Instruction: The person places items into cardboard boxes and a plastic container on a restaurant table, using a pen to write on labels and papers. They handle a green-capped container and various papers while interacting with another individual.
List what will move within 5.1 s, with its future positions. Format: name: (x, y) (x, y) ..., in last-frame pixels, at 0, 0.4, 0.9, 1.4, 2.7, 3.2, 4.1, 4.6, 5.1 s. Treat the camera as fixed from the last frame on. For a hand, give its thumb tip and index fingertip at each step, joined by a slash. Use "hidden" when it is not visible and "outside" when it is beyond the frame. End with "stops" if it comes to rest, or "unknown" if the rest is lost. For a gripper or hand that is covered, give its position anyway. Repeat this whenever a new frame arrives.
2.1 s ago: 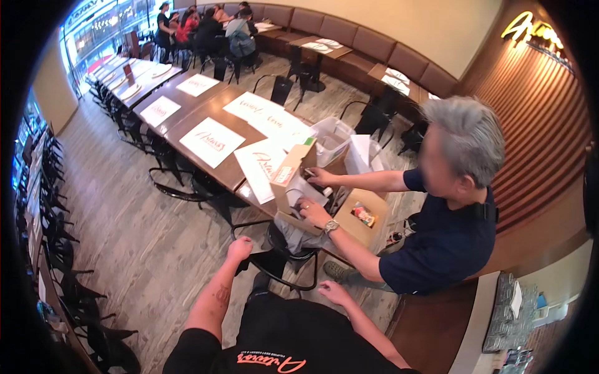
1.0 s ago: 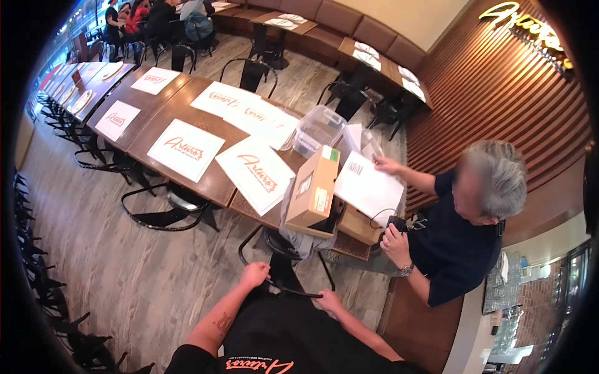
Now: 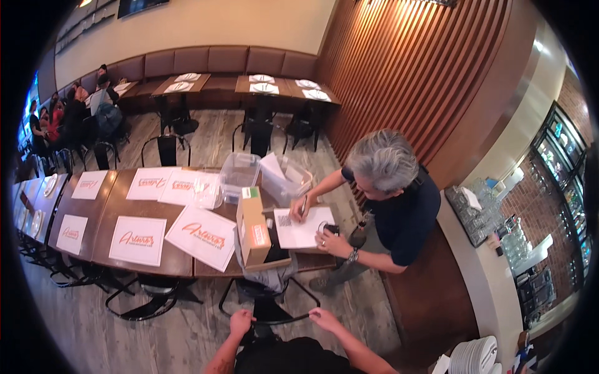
black cloth: (248, 336) (245, 333) (247, 330) (241, 331) (195, 332) (199, 339) (229, 347) (226, 345) (223, 344)
left hand: (250, 310)/(251, 312) (250, 307)/(251, 309) (253, 304)/(254, 305) (249, 305)/(253, 306) (216, 331)/(216, 330) (209, 329)/(212, 328) (244, 349)/(242, 344) (240, 357)/(238, 355) (220, 313)/(224, 324)
right hand: (309, 314)/(309, 310) (309, 350)/(309, 347) outside outside (232, 348)/(263, 337) outside outside outside (331, 355)/(329, 355)

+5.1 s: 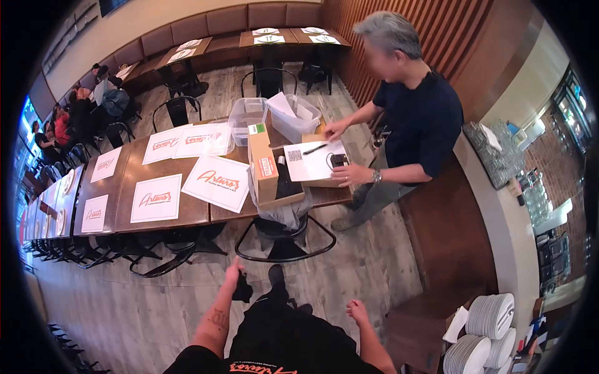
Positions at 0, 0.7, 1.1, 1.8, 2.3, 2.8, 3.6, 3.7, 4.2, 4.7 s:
black cloth: (242, 289) (250, 280) (251, 278) (251, 275) hidden hidden (248, 275) (250, 276) (250, 273) (244, 278)
left hand: (239, 256)/(244, 268) (248, 258)/(250, 261) (250, 260)/(251, 262) (249, 256)/(251, 261) (243, 251)/(245, 255) (247, 246)/(249, 250) (248, 256)/(248, 259) (250, 257)/(249, 260) (251, 256)/(250, 258) (246, 255)/(247, 257)
right hand: (350, 299)/(348, 299) (316, 259)/(323, 248) (312, 263)/(319, 256) (312, 262)/(319, 255) (306, 260)/(314, 254) (305, 260)/(313, 253) (310, 262)/(316, 254) (311, 263)/(317, 255) (323, 250)/(326, 247) (350, 284)/(350, 287)

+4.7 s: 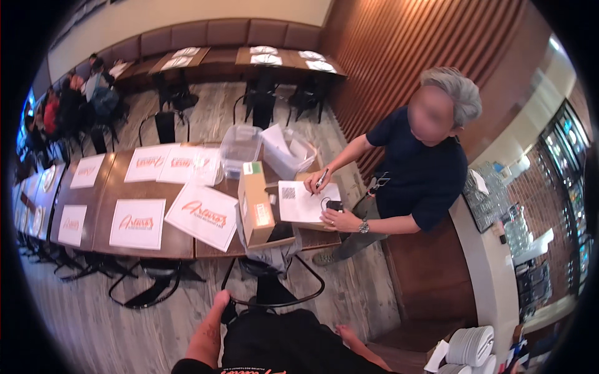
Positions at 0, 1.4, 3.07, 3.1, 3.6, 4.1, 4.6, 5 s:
black cloth: (228, 312) (246, 307) stops
right hand: (335, 322)/(334, 324) (361, 332)/(359, 333) (350, 327)/(347, 330) stops

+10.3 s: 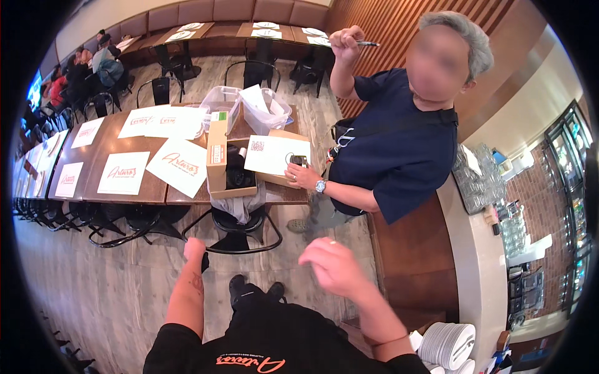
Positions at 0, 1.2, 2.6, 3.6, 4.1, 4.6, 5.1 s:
right hand: (315, 261)/(308, 261) (490, 342)/(493, 332) (309, 293)/(309, 295) (309, 295)/(309, 297) (310, 295)/(309, 297) (310, 294)/(309, 296) (303, 273)/(296, 270)

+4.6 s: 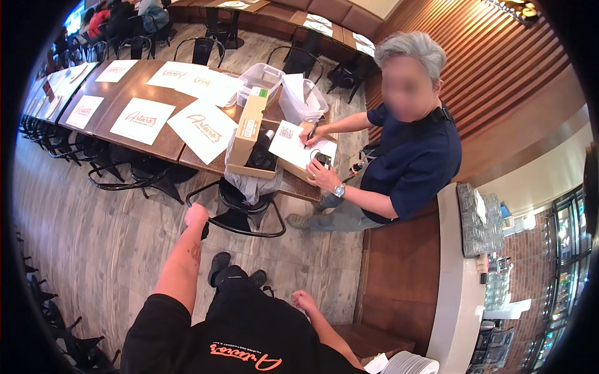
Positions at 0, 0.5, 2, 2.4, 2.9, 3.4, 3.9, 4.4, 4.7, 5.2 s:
right hand: (294, 291)/(292, 292) (306, 270)/(298, 265) (297, 289)/(295, 289) (295, 292)/(292, 294) stops

